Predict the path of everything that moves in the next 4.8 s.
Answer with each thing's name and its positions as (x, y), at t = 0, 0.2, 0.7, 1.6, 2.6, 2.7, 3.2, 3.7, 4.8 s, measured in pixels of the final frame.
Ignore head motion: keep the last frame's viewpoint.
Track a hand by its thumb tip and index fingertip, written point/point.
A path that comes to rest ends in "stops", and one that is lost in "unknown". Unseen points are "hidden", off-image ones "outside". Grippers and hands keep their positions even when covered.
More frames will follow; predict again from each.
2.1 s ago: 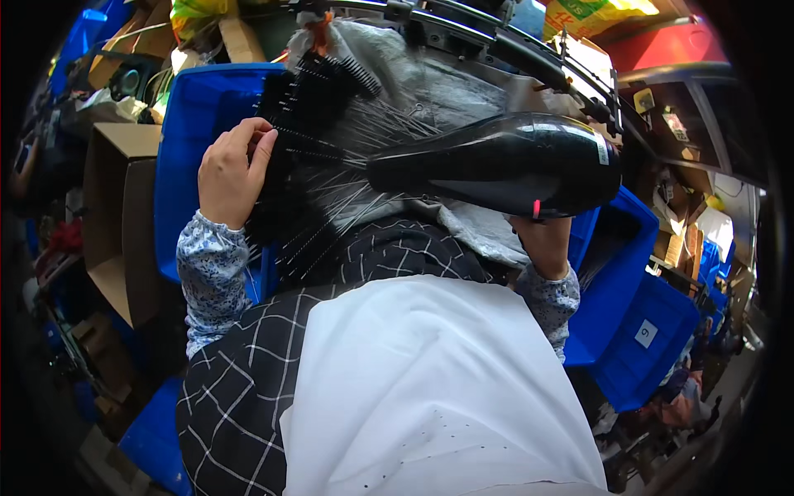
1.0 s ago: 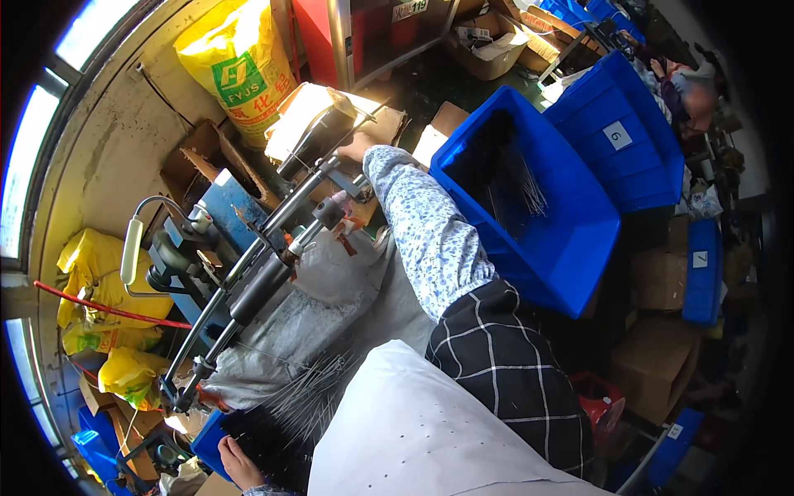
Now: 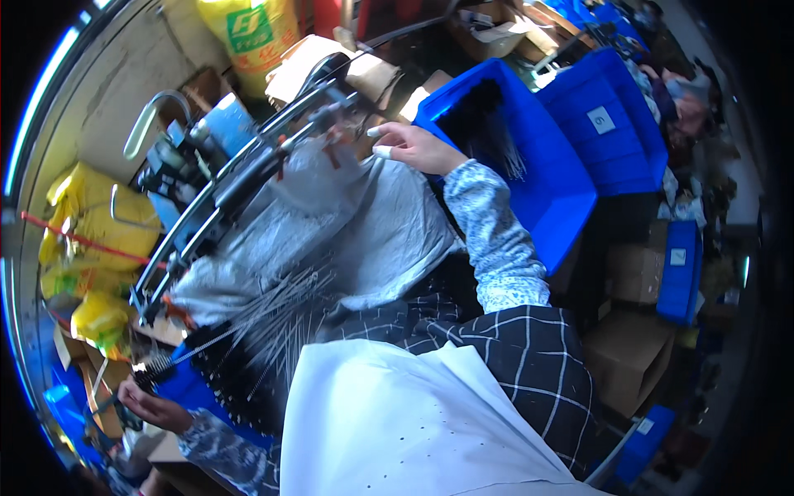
black wire-handled bottle brush: (161, 365) (164, 373) (268, 196) (230, 125) (219, 126) (215, 130) (200, 148) (200, 145) (314, 258)
black wire-handled bottle brush: hidden hidden hidden hidden (175, 324) (153, 340) (130, 421) (152, 351) (218, 249)
left hand: (130, 391)/(129, 381) (131, 383)/(121, 374) (220, 343)/(216, 332) (223, 320)/(214, 307) (146, 332)/(155, 330) (131, 348)/(138, 343) (118, 440)/(110, 433) (123, 366)/(126, 354) (176, 316)/(180, 302)
right hand: (379, 151)/(374, 135) (309, 246)/(289, 228) (265, 205)/(258, 194) (236, 128)/(228, 125) (243, 131)/(238, 108) (239, 133)/(234, 112) (223, 148)/(218, 127) (222, 149)/(217, 127) (232, 244)/(226, 233)

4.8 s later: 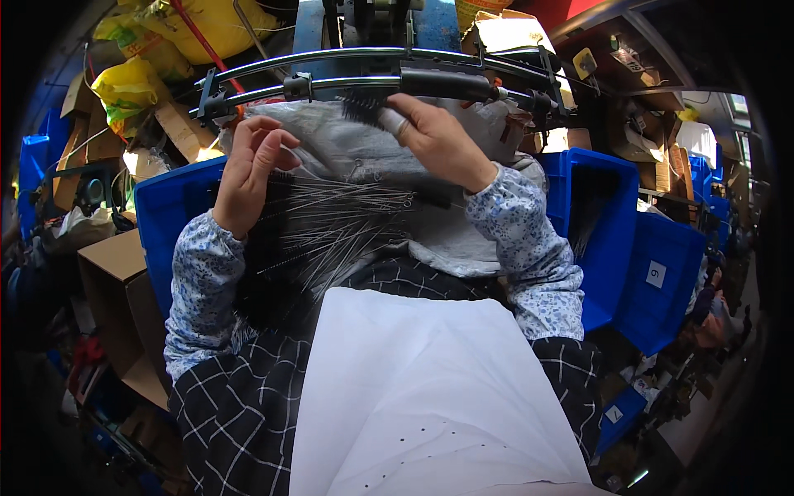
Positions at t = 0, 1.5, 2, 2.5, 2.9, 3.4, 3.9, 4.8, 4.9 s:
black wire-handled bottle brush: (367, 112) (424, 13) (388, 7) (417, 12) (451, 18) hidden hidden hidden hidden
black wire-handled bottle brush: hidden (98, 184) (127, 195) (173, 170) (239, 137) (358, 146) (436, 21) (438, 10) (434, 11)
left hand: (272, 137)/(280, 126) (74, 189)/(66, 185) (77, 202)/(83, 185) (115, 165)/(128, 146) (172, 119)/(187, 102) (306, 131)/(319, 131) (241, 210)/(236, 211) (90, 203)/(93, 184) (94, 199)/(98, 178)
right hand: (390, 121)/(384, 104) (450, 37)/(461, 19) (408, 33)/(417, 15) (443, 34)/(452, 16) (498, 30)/(498, 23) (390, 147)/(380, 142) (448, 29)/(448, 18) (467, 42)/(484, 20) (463, 40)/(476, 20)

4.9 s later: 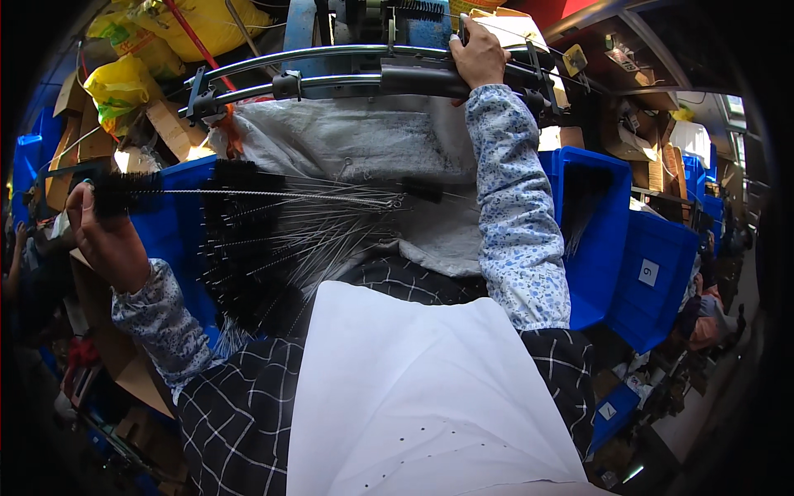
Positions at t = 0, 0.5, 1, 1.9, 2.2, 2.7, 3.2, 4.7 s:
black wire-handled bottle brush: (424, 9) (383, 10) (383, 6) hidden hidden hidden hidden hidden
black wire-handled bottle brush: (131, 192) (124, 208) (152, 185) (351, 147) (437, 22) (430, 18) (425, 12) (375, 6)
left hand: (83, 203)/(87, 181) (78, 216)/(80, 194) (99, 189)/(102, 172) (296, 133)/(305, 126) (230, 204)/(222, 192) (217, 210)/(214, 212) (93, 221)/(98, 203) (100, 207)/(108, 188)
right hand: (453, 38)/(467, 17) (416, 32)/(428, 12) (412, 30)/(422, 10) (393, 170)/(377, 154) (452, 37)/(454, 25) (445, 29)/(446, 16) (443, 26)/(440, 9) (409, 27)/(417, 10)

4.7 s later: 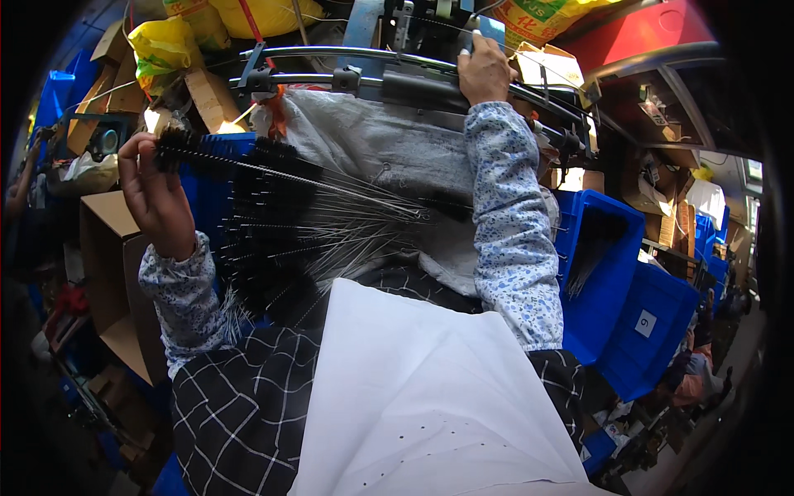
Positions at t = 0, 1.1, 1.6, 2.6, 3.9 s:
black wire-handled bottle brush: (196, 154) (375, 161) (473, 50) (468, 42) (458, 39)
black wire-handled bottle brush: hidden hidden hidden (168, 158) (199, 161)
left hand: (142, 150)/(154, 133) (353, 135)/(354, 129) (256, 192)/(251, 189) (127, 157)/(136, 148) (151, 148)/(164, 138)
right hand: (467, 52)/(478, 37) (421, 182)/(407, 164) (485, 63)/(487, 53) (492, 72)/(506, 56) (486, 68)/(500, 51)

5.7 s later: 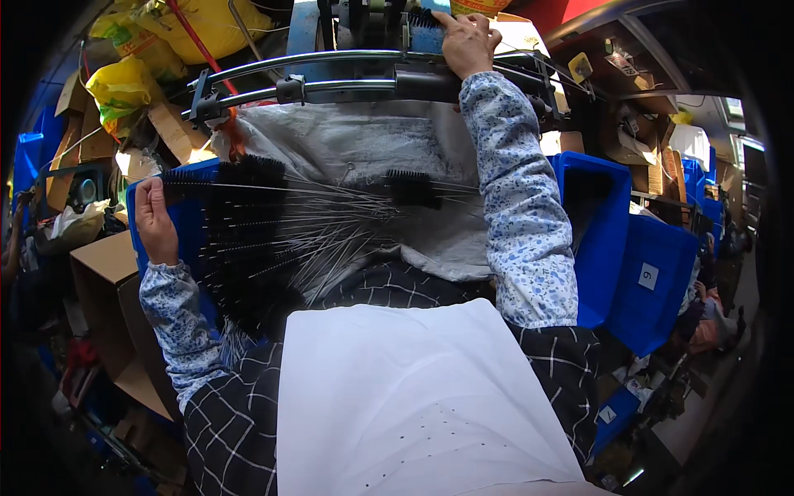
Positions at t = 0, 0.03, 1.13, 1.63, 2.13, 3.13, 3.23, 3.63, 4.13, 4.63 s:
black wire-handled bottle brush: (424, 19) (422, 16) (385, 10) (400, 12) (447, 13) (403, 156) stops
black wire-handled bottle brush: (189, 184) (179, 184) (129, 203) (152, 186) (234, 143) (424, 21) (423, 19) (420, 19) (429, 12) (394, 10)
black wire-handled bottle brush: hidden hidden hidden hidden hidden (259, 166) (238, 160) (131, 193) (143, 185) (136, 194)
left hand: (154, 182)/(163, 183) (144, 185)/(153, 184) (85, 211)/(92, 193) (106, 189)/(113, 170) (181, 135)/(195, 119) (228, 158)/(227, 161) (209, 154)/(211, 157) (91, 201)/(99, 186) (96, 190)/(106, 173) (90, 202)/(97, 184)
right hand: (443, 29)/(441, 13) (444, 28)/(440, 12) (404, 34)/(413, 21) (432, 36)/(441, 19) (498, 35)/(497, 30) (440, 27)/(438, 18) (441, 27)/(438, 19) (439, 28)/(435, 16) (460, 41)/(473, 21) (427, 34)/(436, 16)

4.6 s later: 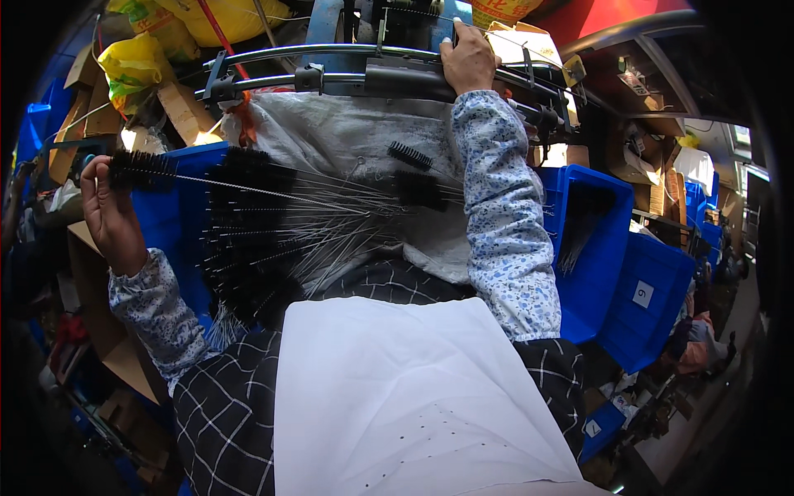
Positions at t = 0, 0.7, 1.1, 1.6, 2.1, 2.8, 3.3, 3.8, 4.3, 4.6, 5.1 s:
black wire-handled bottle brush: (416, 12) (408, 8) (458, 16) hidden hidden hidden hidden hidden hidden hidden hidden
black wire-handled bottle brush: (146, 170) (158, 162) (179, 135) (344, 118) (449, 25) (442, 13) (433, 14) (395, 8) (432, 12) (461, 18) hidden
black wire-handled bottle brush: hidden hidden hidden hidden hidden (172, 143) (139, 160) (144, 161) (165, 150) (214, 119) (359, 116)
left hand: (100, 174)/(108, 157) (108, 166)/(117, 148) (130, 137)/(142, 118) (288, 101)/(306, 100) (227, 151)/(225, 149) (133, 144)/(142, 135) (102, 160)/(109, 145) (100, 158)/(107, 141) (121, 146)/(132, 128) (161, 108)/(174, 93) (309, 92)/(318, 88)
right hand: (445, 39)/(456, 21) (432, 36)/(443, 18) (500, 37)/(505, 28) (444, 147)/(435, 123) (462, 34)/(462, 24) (464, 29)/(453, 13) (462, 44)/(476, 25) (419, 32)/(428, 14) (460, 41)/(472, 21) (506, 31)/(515, 27) (416, 138)/(405, 125)

